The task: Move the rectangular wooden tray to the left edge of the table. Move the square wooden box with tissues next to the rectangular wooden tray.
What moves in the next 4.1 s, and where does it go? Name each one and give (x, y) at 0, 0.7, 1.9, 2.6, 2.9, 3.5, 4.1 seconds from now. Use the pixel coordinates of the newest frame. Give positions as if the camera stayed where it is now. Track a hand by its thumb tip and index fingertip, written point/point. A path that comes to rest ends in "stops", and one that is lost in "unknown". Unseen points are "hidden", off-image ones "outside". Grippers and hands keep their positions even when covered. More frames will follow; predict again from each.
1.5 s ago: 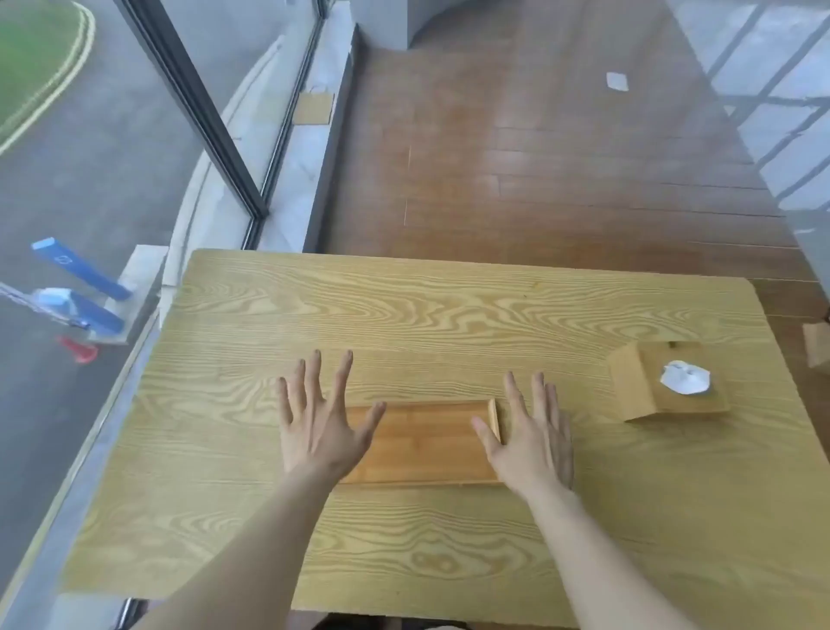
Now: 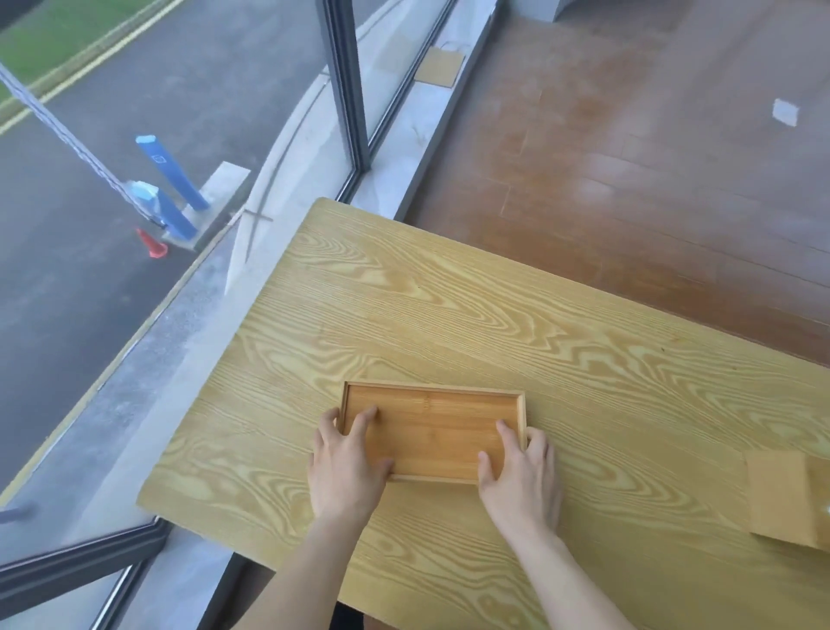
rectangular wooden tray: (433, 433) (252, 376) (255, 355) (269, 345) stops
left hand: (391, 459)/(371, 404) (240, 446)/(208, 412) (266, 404)/(237, 368) (255, 377)/(225, 333) (284, 358)/(245, 289) (570, 421)/(534, 319) outside/(817, 408)
right hand: (482, 458)/(501, 424) (283, 335)/(298, 307) (279, 380)/(276, 334) (278, 368)/(309, 309) (328, 366)/(369, 301) (607, 428)/(671, 372) outside

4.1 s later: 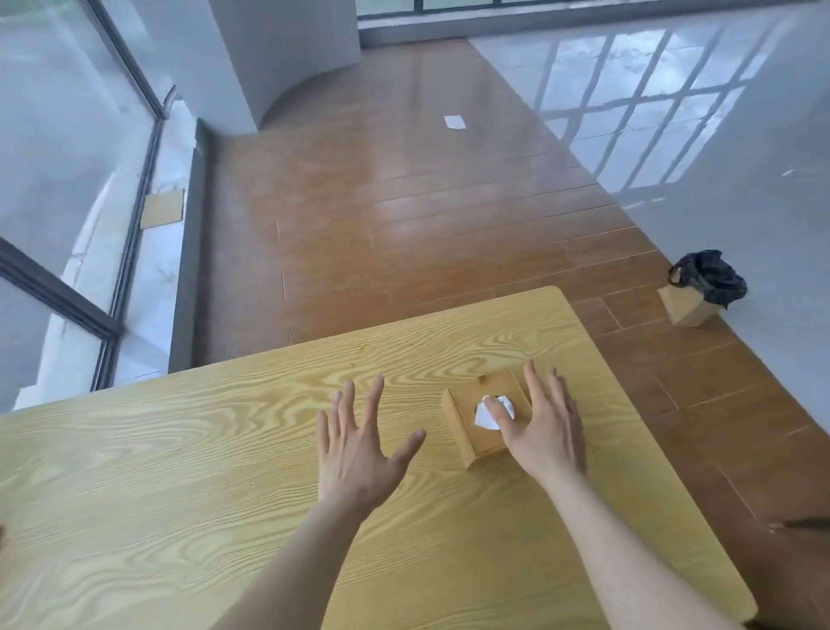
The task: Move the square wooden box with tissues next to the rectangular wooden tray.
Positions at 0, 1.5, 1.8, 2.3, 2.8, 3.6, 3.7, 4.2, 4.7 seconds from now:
square wooden tissue box: (488, 420) (366, 400) (235, 410) outside outside outside outside outside outside
left hand: (424, 427)/(378, 372) (346, 417)/(326, 400) (201, 431)/(192, 414) outside outside outside outside outside outside
right hand: (490, 400)/(531, 361) (396, 392)/(405, 377) (265, 408)/(282, 385) (11, 474)/(52, 443) outside outside outside outside outside/(23, 400)

